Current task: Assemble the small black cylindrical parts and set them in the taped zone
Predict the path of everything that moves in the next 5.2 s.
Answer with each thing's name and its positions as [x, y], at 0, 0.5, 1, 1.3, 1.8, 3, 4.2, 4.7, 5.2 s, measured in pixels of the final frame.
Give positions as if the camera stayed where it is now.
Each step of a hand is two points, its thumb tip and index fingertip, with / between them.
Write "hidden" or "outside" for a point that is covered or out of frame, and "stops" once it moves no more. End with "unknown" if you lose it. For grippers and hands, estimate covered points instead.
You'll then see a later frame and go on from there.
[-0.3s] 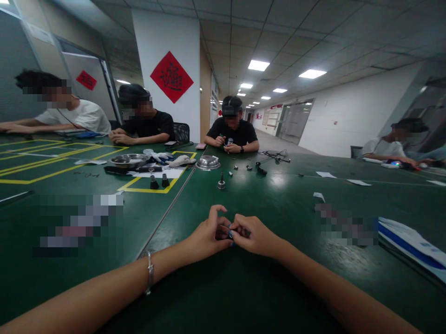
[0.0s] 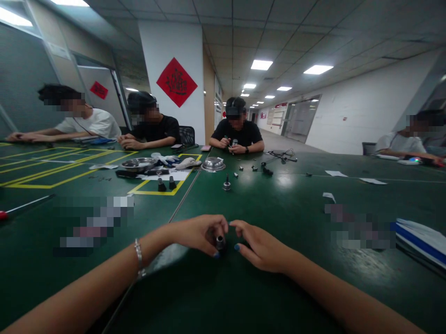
black cylindrical part: [220, 241] [147, 194] [146, 186] [145, 182] stops
black cylindrical part: [161, 186] [161, 186] [161, 186] [163, 185] hidden [187, 189] [226, 236] [211, 231] [216, 235]
left hand: [215, 258]/[228, 237] [151, 196]/[146, 188] [164, 189]/[156, 176] [167, 188]/[164, 179] [172, 187]/[169, 184] [192, 199]/[189, 187] [225, 250]/[232, 206] [222, 240]/[227, 231] [227, 245]/[228, 236]
right hand: [239, 249]/[230, 228] [239, 254]/[226, 238] [239, 251]/[225, 238] [238, 252]/[225, 240] [237, 253]/[226, 245] [240, 255]/[228, 248] [239, 246]/[230, 230] [239, 238]/[232, 233] [231, 240]/[218, 226]

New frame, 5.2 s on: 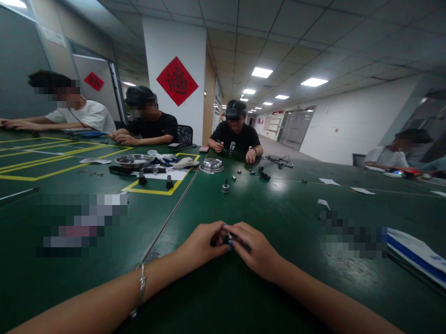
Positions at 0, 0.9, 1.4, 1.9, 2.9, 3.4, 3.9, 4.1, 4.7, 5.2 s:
black cylindrical part: [223, 238] [227, 243] [222, 242] [224, 244] [181, 247] [155, 190] [159, 187] [163, 187] [161, 186] [160, 185]
left hand: [228, 248]/[228, 239] [230, 252]/[235, 227] [233, 253]/[237, 228] [234, 257]/[234, 246] [176, 264]/[192, 249] [164, 194]/[151, 183] [173, 197]/[156, 182] [171, 194]/[161, 182] [178, 182]/[179, 174] [181, 187]/[184, 185]
right hand: [233, 243]/[221, 229] [235, 240]/[230, 243] [230, 244]/[230, 246] [232, 241]/[226, 246] [241, 248]/[232, 226] [240, 252]/[226, 242] [240, 256]/[225, 249] [241, 258]/[224, 252] stops

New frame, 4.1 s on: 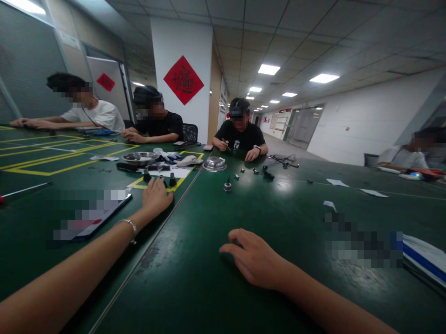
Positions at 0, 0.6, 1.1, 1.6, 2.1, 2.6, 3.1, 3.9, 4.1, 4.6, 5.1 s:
black cylindrical part: [172, 180] hidden hidden hidden hidden [188, 183] [195, 184] [243, 225] [243, 232] [232, 233] [229, 228]
small metal insert: hidden hidden hidden hidden hidden hidden [206, 185] [223, 209] [227, 215] [239, 232] [243, 221]
left hand: [172, 191]/[163, 179] [179, 180]/[181, 172] [182, 185]/[186, 182] [183, 184]/[184, 184] [186, 179]/[186, 180] [189, 186]/[187, 178] [198, 189]/[199, 177] [228, 226]/[238, 218] [234, 237]/[242, 225] [231, 240]/[236, 218] [225, 238]/[232, 220]
right hand: [238, 258]/[221, 251] [235, 260]/[219, 255] [236, 260]/[220, 254] [235, 262]/[220, 256] [236, 263]/[220, 259] [237, 263]/[220, 258] [236, 263]/[219, 257] [242, 259]/[231, 247] [243, 252]/[235, 239] [241, 241]/[235, 236] [245, 229]/[238, 221]

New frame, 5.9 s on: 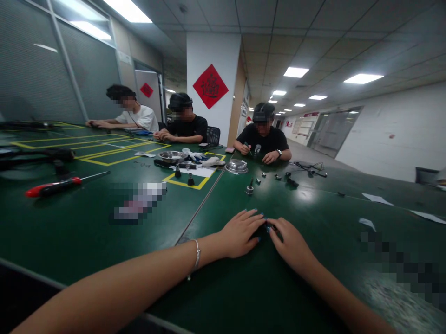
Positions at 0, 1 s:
black cylindrical part: [262, 229] [255, 244]
left hand: [258, 242]/[267, 222] [263, 260]/[259, 245]
right hand: [271, 229]/[264, 223] [266, 244]/[259, 239]

